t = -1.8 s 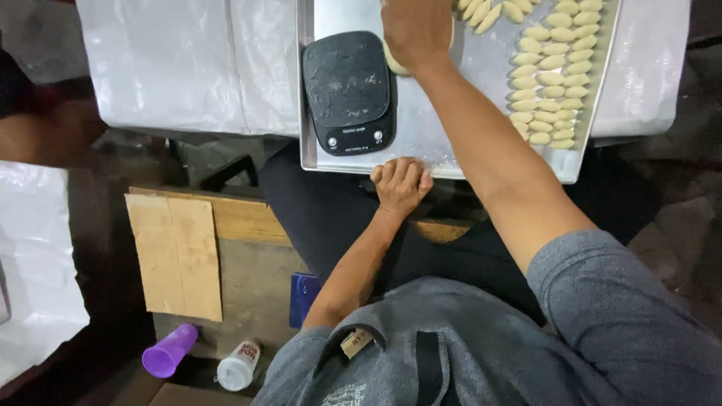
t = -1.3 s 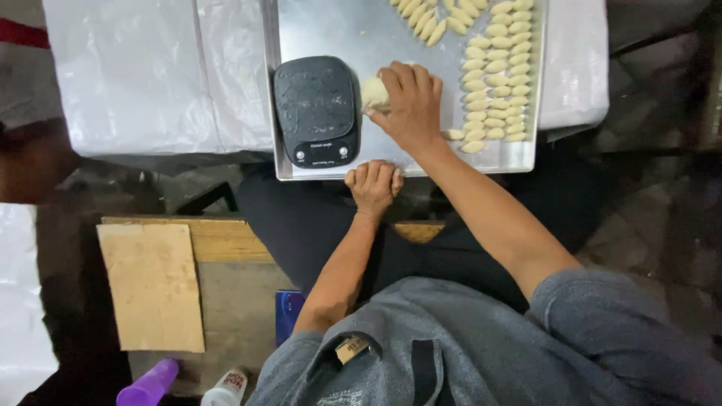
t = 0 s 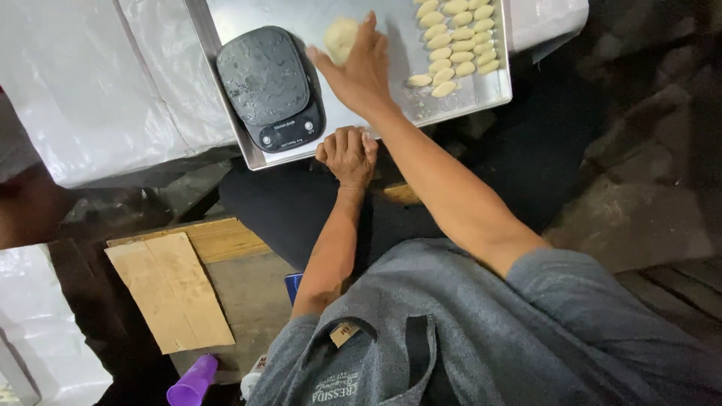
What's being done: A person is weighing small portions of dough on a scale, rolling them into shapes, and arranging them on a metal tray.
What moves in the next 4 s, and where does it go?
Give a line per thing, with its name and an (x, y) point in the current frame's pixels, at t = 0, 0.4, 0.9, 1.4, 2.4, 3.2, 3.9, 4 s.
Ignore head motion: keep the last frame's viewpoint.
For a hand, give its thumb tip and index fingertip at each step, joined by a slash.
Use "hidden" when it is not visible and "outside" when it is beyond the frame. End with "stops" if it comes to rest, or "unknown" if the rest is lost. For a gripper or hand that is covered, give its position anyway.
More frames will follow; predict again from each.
small oval dough piece: (420, 80) (415, 80) (418, 86) (483, 67) (465, 84) stops
small oval dough piece: hidden hidden hidden hidden (362, 65) (388, 93) (273, 80) (266, 78)
left hand: (362, 135)/(360, 136) (362, 135)/(362, 138) (362, 134)/(363, 137) (362, 134)/(364, 136) (362, 117)/(345, 104) (384, 106)/(381, 83) (265, 83)/(263, 66) (269, 86)/(246, 60)
right hand: (315, 51)/(377, 14) (418, 95)/(415, 74) (425, 85)/(420, 79) (481, 66)/(484, 61) (359, 62)/(368, 35) (395, 93)/(382, 94) (395, 112)/(387, 103) (393, 115)/(386, 105)

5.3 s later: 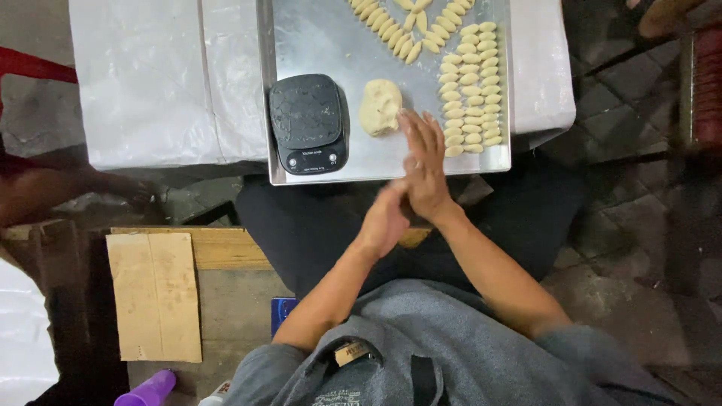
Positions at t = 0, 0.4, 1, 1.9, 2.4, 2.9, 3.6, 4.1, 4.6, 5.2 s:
small oval dough piece: hidden hidden hidden hidden hidden hidden (383, 156) (490, 143) (496, 152) (490, 151)
left hand: (403, 181)/(419, 174) (381, 176)/(394, 157) (383, 173)/(404, 169) (377, 163)/(396, 153) (373, 160)/(398, 134) (382, 162)/(400, 127) (343, 137)/(368, 96) (400, 171)/(397, 148) (404, 175)/(402, 154) (400, 173)/(398, 155)
right hand: (405, 164)/(392, 127) (379, 184)/(397, 114) (385, 191)/(391, 125) (403, 176)/(408, 113) (419, 152)/(420, 99) (410, 131)/(429, 102) (387, 160)/(393, 158) (495, 144)/(494, 138) (498, 148)/(514, 115) (480, 144)/(481, 131)

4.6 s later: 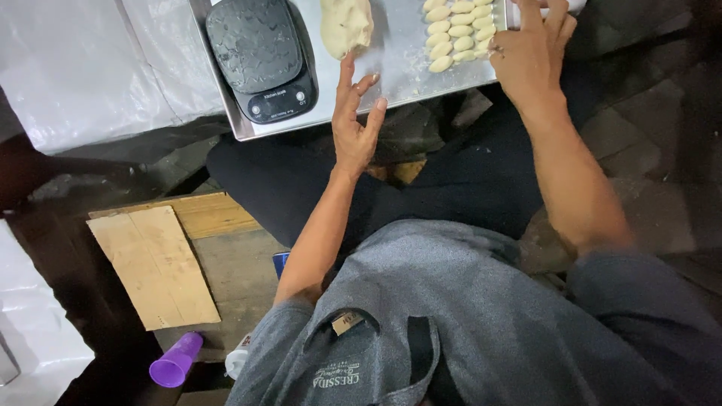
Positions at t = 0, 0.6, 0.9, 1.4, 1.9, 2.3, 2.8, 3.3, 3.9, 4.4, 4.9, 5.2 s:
small oval dough piece: hidden hidden hidden (371, 23) (381, 52) (314, 51) (271, 47) (365, 65) (359, 66) (361, 70) (364, 64) (367, 72)
left hand: (382, 101)/(376, 75) (377, 99)/(372, 77) (366, 87)/(352, 61) (383, 59)/(354, 14) (379, 72)/(369, 38) (319, 60)/(309, 48) (270, 49)/(258, 46) (362, 68)/(354, 54) (355, 72)/(352, 61) (353, 68)/(356, 63) (355, 73)/(356, 60) (355, 71)/(361, 71)
right hand: (495, 46)/outside (472, 45)/(472, 27) (376, 33)/outside (369, 25)/(365, 18) (389, 52)/(385, 39) (388, 69)/(386, 58) (386, 71)/(379, 63) (375, 63)/(372, 53) (365, 73)/(365, 59) (366, 76)/(366, 65) (369, 72)/(372, 73) (368, 77)/(371, 77)

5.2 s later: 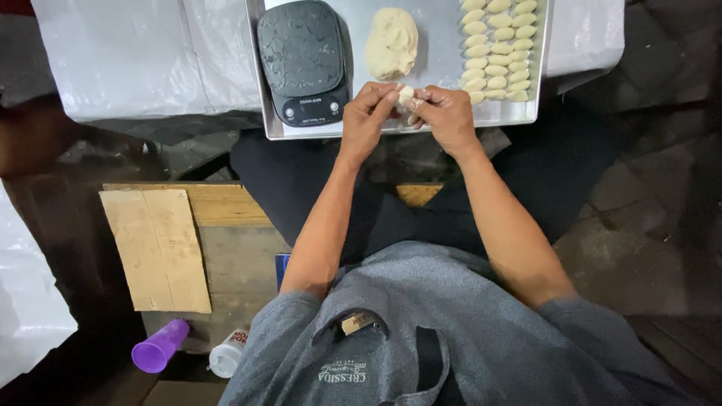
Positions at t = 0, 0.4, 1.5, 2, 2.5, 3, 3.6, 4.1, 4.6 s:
left hand: (396, 92)/(401, 93) (402, 92)/(396, 79) (406, 114)/(428, 114) (408, 112)/(424, 111) (377, 120)/(401, 95) (386, 118)/(404, 90) (383, 126)/(404, 110) (359, 179)/(363, 101) (365, 153)/(383, 94)
right hand: (406, 100)/(408, 100) (408, 98)/(407, 86) (407, 153)/(407, 59) (413, 147)/(419, 60) (394, 165)/(397, 72) (386, 183)/(378, 84) (377, 147)/(388, 75) (379, 166)/(372, 88) (377, 171)/(372, 82)

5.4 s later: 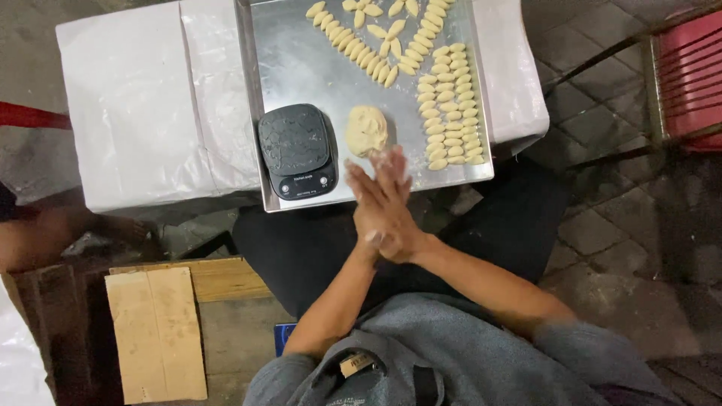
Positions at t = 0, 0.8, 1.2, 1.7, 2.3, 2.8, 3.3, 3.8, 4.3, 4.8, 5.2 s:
small oval dough piece: hidden hidden hidden hidden hidden hidden (411, 186) (420, 170) (416, 158) (441, 175) (438, 174)
left hand: (354, 194)/(360, 167) (376, 192)/(391, 184) (366, 170)/(382, 182) (377, 176)/(373, 145) (380, 188)/(384, 165) (411, 192)/(381, 152) (367, 171)/(367, 141) (426, 184)/(420, 162) (416, 164)/(414, 154) (438, 173)/(435, 177) (430, 176)/(427, 167)
right hand: (370, 220)/(362, 157) (382, 209)/(370, 147) (375, 206)/(368, 143) (375, 201)/(361, 141) (398, 178)/(378, 129) (423, 155)/(393, 128) (436, 136)/(387, 130) (448, 120)/(390, 109) (528, 127)/(494, 110) (521, 138)/(492, 128) (478, 146)/(470, 143)

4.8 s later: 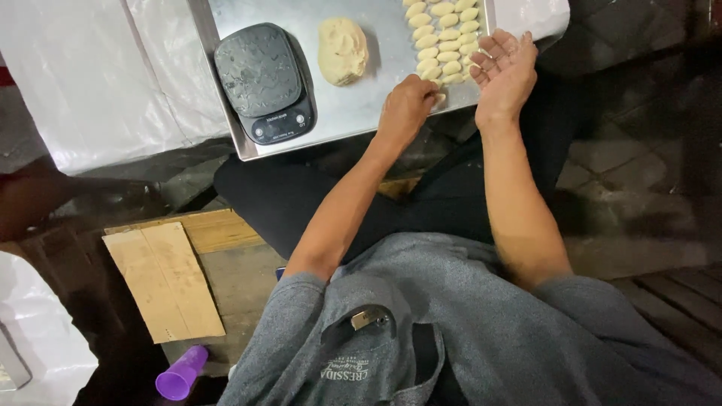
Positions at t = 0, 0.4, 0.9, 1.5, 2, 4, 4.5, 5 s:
small oval dough piece: (437, 99) (432, 98) hidden hidden hidden (436, 79) stops
left hand: (430, 98)/(428, 103) (420, 102)/(417, 91) (383, 137)/(366, 129) (361, 140)/(346, 127) (189, 208)/(176, 203) (211, 189)/(205, 181) (205, 179)/(195, 182) (109, 114)/(121, 117)
right hand: (530, 44)/(495, 33) (475, 59)/(467, 56) (437, 75)/(439, 61) (428, 77)/(436, 73) (426, 74)/(435, 71) unknown

